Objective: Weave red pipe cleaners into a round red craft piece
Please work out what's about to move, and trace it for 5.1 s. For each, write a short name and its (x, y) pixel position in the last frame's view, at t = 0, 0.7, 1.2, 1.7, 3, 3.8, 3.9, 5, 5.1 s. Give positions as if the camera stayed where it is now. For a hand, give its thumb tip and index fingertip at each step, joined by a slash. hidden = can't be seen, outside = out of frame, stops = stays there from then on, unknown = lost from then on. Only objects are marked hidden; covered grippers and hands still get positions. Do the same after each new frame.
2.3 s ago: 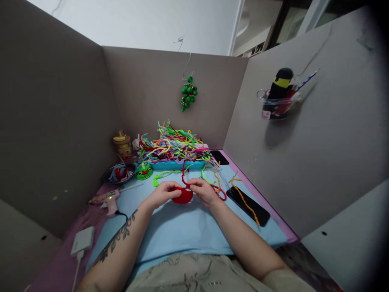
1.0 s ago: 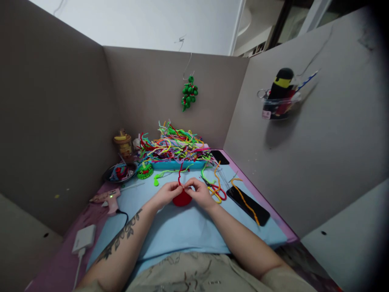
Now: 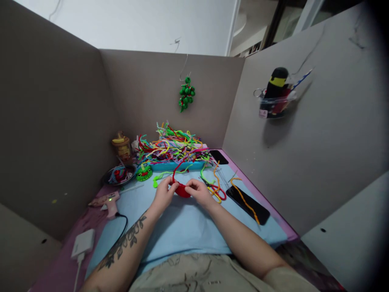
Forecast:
round red pipe-cleaner craft piece: (182, 191) (180, 190) (183, 188) (182, 189) (178, 186) (175, 184) (174, 184) (179, 208) (179, 207)
left hand: (177, 183)/(177, 186) (174, 180)/(173, 183) (173, 180)/(172, 184) (174, 181)/(173, 183) (184, 190)/(178, 174) (181, 196)/(178, 173) (181, 195)/(177, 172) (172, 199)/(188, 199) (172, 198)/(188, 199)
right hand: (185, 188)/(186, 190) (187, 186)/(185, 187) (187, 182)/(189, 186) (188, 182)/(190, 185) (192, 181)/(193, 171) (200, 175)/(197, 174) (199, 175)/(197, 173) (192, 184)/(191, 183) (192, 184)/(190, 184)

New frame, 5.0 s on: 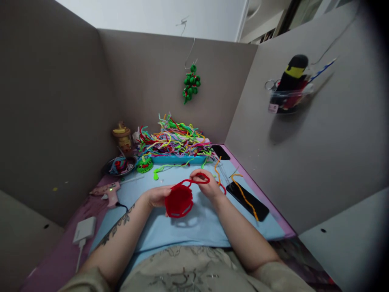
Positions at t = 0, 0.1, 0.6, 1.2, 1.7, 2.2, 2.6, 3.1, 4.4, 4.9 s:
round red pipe-cleaner craft piece: (179, 201) (179, 200) (180, 196) (182, 189) (182, 180) (182, 181) (183, 182) (184, 180) (188, 179) (189, 177)
left hand: (172, 192)/(188, 193) (171, 191)/(187, 192) (169, 188)/(187, 187) (176, 187)/(185, 177) (187, 191)/(183, 167) (187, 190)/(184, 170) (186, 187)/(186, 171) (186, 186)/(184, 168) (183, 184)/(185, 181) (183, 187)/(186, 186)
right hand: (192, 178)/(191, 177) (192, 178)/(190, 178) (191, 176)/(189, 176) (190, 175)/(188, 169) (187, 181)/(187, 178) (187, 182)/(187, 181) (188, 183)/(185, 182) (186, 180)/(186, 180) (187, 179)/(187, 177) (192, 173)/(191, 174)

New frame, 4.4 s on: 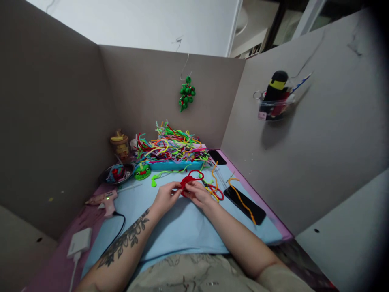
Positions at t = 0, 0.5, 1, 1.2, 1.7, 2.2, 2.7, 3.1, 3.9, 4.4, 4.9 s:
round red pipe-cleaner craft piece: (187, 185) (188, 183) (193, 180) (192, 181) (189, 201) (185, 197) (181, 189) (181, 190) (184, 188) (183, 191) (184, 196)
left hand: (182, 190)/(184, 187) (182, 193)/(185, 192) (173, 196)/(173, 199) (175, 214)/(176, 207) (184, 197)/(187, 182) (186, 198)/(185, 199) (182, 191)/(182, 189) (183, 193)/(185, 185) (182, 189)/(178, 192) (182, 188)/(177, 189) (184, 191)/(180, 190)
right hand: (185, 185)/(186, 183) (191, 179)/(190, 179) (198, 174)/(196, 176) (197, 174)/(195, 176) (186, 184)/(184, 187) (190, 182)/(191, 181) (188, 186)/(187, 185) (185, 187)/(184, 186) (197, 172)/(195, 175) (188, 185)/(188, 182) (185, 187)/(185, 186)

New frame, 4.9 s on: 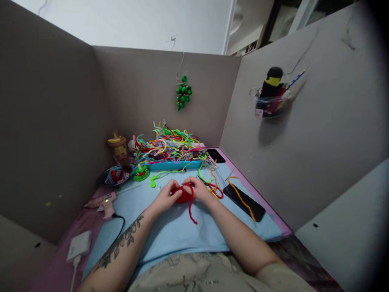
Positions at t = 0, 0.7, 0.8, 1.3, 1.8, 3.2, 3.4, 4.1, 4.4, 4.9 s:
left hand: (183, 191)/(179, 190) (183, 194)/(180, 187) (183, 194)/(180, 187) (184, 196)/(183, 189) (184, 192)/(182, 188) (184, 191)/(181, 193) (182, 189)/(181, 192) (181, 187)/(179, 190) (182, 186)/(178, 189) (174, 181)/(173, 185)
right hand: (184, 187)/(184, 186) (183, 188)/(186, 189) (184, 189)/(187, 187) (184, 189)/(185, 187) (183, 191)/(182, 189) (194, 177)/(194, 179) (188, 184)/(188, 182) (188, 183)/(188, 183) (194, 177)/(193, 179) (189, 186)/(184, 187)

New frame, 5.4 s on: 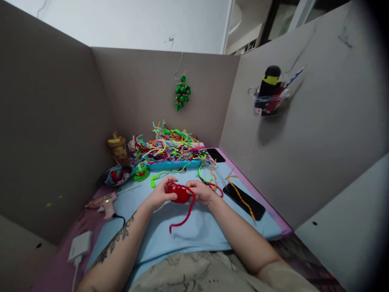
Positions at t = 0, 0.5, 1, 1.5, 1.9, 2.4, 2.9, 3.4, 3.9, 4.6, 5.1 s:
left hand: (179, 197)/(176, 182) (184, 195)/(181, 182) (182, 190)/(179, 183) (181, 189)/(179, 184) (182, 190)/(180, 186) (184, 192)/(179, 185) (183, 191)/(182, 186) (182, 189)/(179, 185) (180, 191)/(179, 184) (181, 194)/(181, 188) (183, 193)/(181, 186)
right hand: (186, 191)/(188, 191) (183, 188)/(184, 189) (182, 187)/(183, 191) (181, 188)/(183, 191) (182, 188)/(184, 189) (182, 190)/(183, 183) (188, 182)/(188, 184) (186, 184)/(185, 180) (186, 187)/(188, 187) (184, 190)/(188, 190) (182, 190)/(189, 190)

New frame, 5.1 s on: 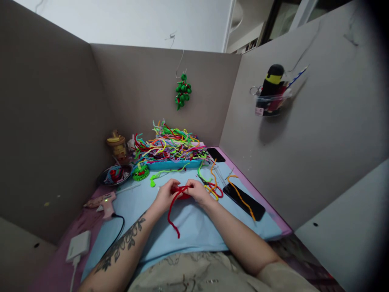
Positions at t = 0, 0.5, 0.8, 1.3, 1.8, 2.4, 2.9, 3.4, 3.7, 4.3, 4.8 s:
left hand: (183, 193)/(180, 186) (185, 195)/(184, 187) (183, 192)/(182, 190) (180, 189)/(180, 188) (181, 191)/(180, 192) (179, 190)/(178, 192) (179, 188)/(176, 190) (177, 189)/(176, 189) (177, 189)/(177, 189) (176, 186)/(175, 179) (176, 185)/(175, 181)
right hand: (182, 190)/(189, 190) (182, 193)/(186, 192) (182, 190)/(183, 188) (184, 189)/(184, 191) (185, 187)/(185, 190) (184, 189)/(182, 187) (190, 179)/(186, 175) (182, 189)/(185, 191) (182, 188)/(181, 186) (182, 188)/(177, 182) (185, 186)/(182, 179)

